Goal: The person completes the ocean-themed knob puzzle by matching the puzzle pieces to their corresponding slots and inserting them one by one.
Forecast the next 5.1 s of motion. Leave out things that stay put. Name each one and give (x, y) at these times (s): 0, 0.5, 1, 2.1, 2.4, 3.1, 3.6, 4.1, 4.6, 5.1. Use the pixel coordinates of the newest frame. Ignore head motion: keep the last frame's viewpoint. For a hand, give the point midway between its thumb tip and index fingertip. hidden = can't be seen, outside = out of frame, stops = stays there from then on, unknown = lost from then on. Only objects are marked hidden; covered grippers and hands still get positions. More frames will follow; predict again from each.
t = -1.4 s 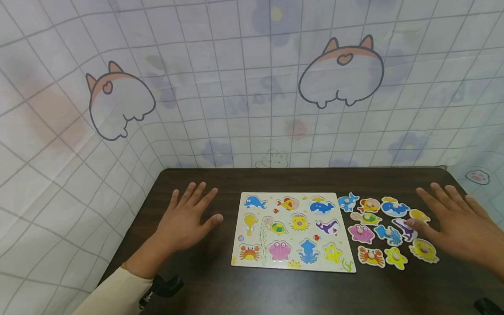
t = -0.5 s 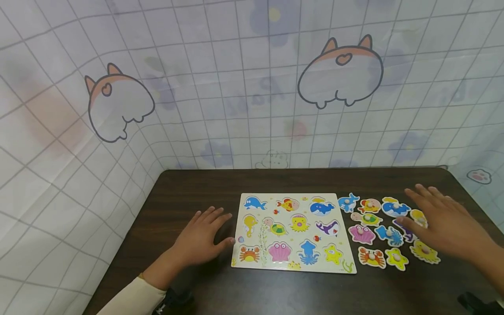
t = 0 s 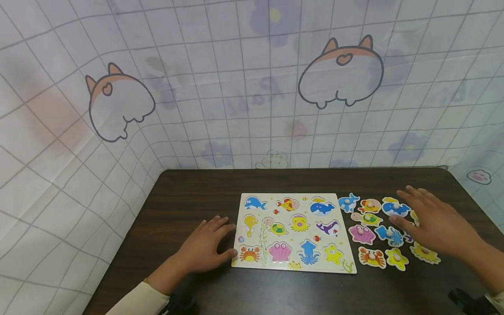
light blue dolphin puzzle piece: (349, 203) (349, 203) (349, 203) (349, 203) (349, 203) (347, 204) (347, 204) (351, 198) (343, 196) (337, 198)
right hand: (387, 203) (377, 203) (368, 201) (350, 200) (345, 200) (338, 201) (339, 202) (344, 197) (339, 196) (333, 198)

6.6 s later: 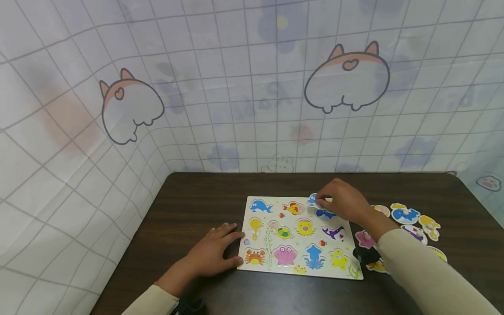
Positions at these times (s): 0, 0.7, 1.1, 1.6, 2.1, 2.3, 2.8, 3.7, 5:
light blue dolphin puzzle piece: (315, 201) (302, 202) (297, 203) (290, 204) (282, 205) (279, 205) (274, 205) (263, 205) (256, 207)
right hand: (313, 200) (300, 202) (296, 203) (289, 203) (281, 203) (279, 203) (274, 202) (264, 202) (256, 203)

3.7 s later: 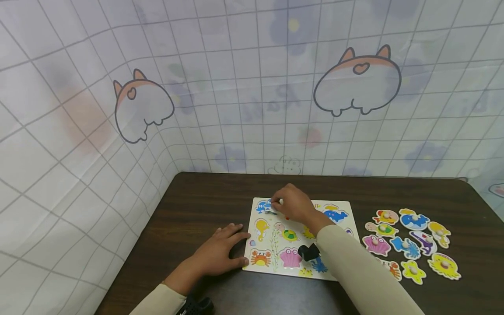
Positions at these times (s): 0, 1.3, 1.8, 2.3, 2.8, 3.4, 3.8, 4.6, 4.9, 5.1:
right hand: (270, 203) (262, 204) (262, 204) (271, 205) (289, 208) (310, 208) (328, 206) (351, 209) (362, 209) (368, 210)

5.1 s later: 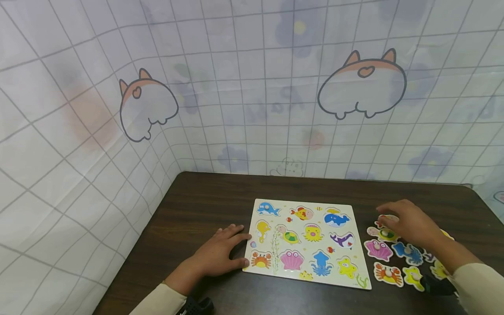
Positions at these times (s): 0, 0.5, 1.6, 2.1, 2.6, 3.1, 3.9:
red and yellow fish puzzle piece: (387, 220) (387, 221) (373, 217) (359, 215) (343, 214) (330, 213) (316, 213)
right hand: (370, 214) (377, 217) (365, 215) (352, 214) (338, 212) (325, 211) (312, 211)

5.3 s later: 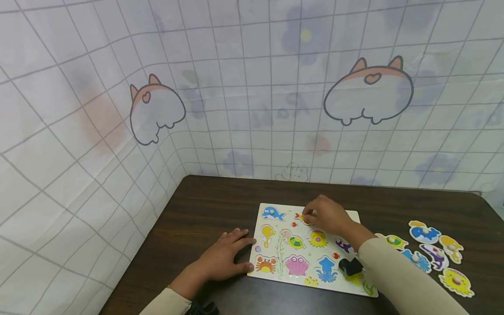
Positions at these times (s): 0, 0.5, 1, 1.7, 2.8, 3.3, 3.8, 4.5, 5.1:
blue whale puzzle piece with yellow spout: (424, 233) (424, 233) (424, 233) (424, 233) (424, 233) (424, 233) (424, 233) (420, 231) (401, 227)
right hand: (300, 216) (302, 217) (311, 217) (336, 218) (380, 220) (397, 222) (411, 227) (410, 228) (391, 225)

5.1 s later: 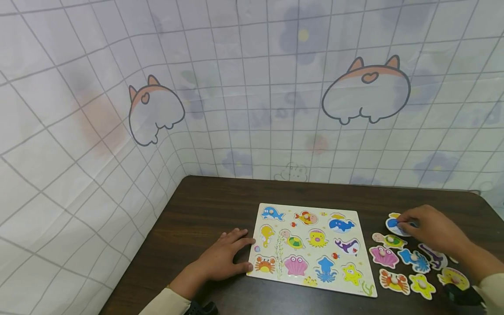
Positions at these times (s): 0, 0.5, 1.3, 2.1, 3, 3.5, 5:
blue whale puzzle piece with yellow spout: (398, 225) (382, 223) (358, 222) (344, 223) stops
right hand: (390, 224) (375, 222) (352, 221) (339, 221) (333, 221) (333, 221) (364, 225)

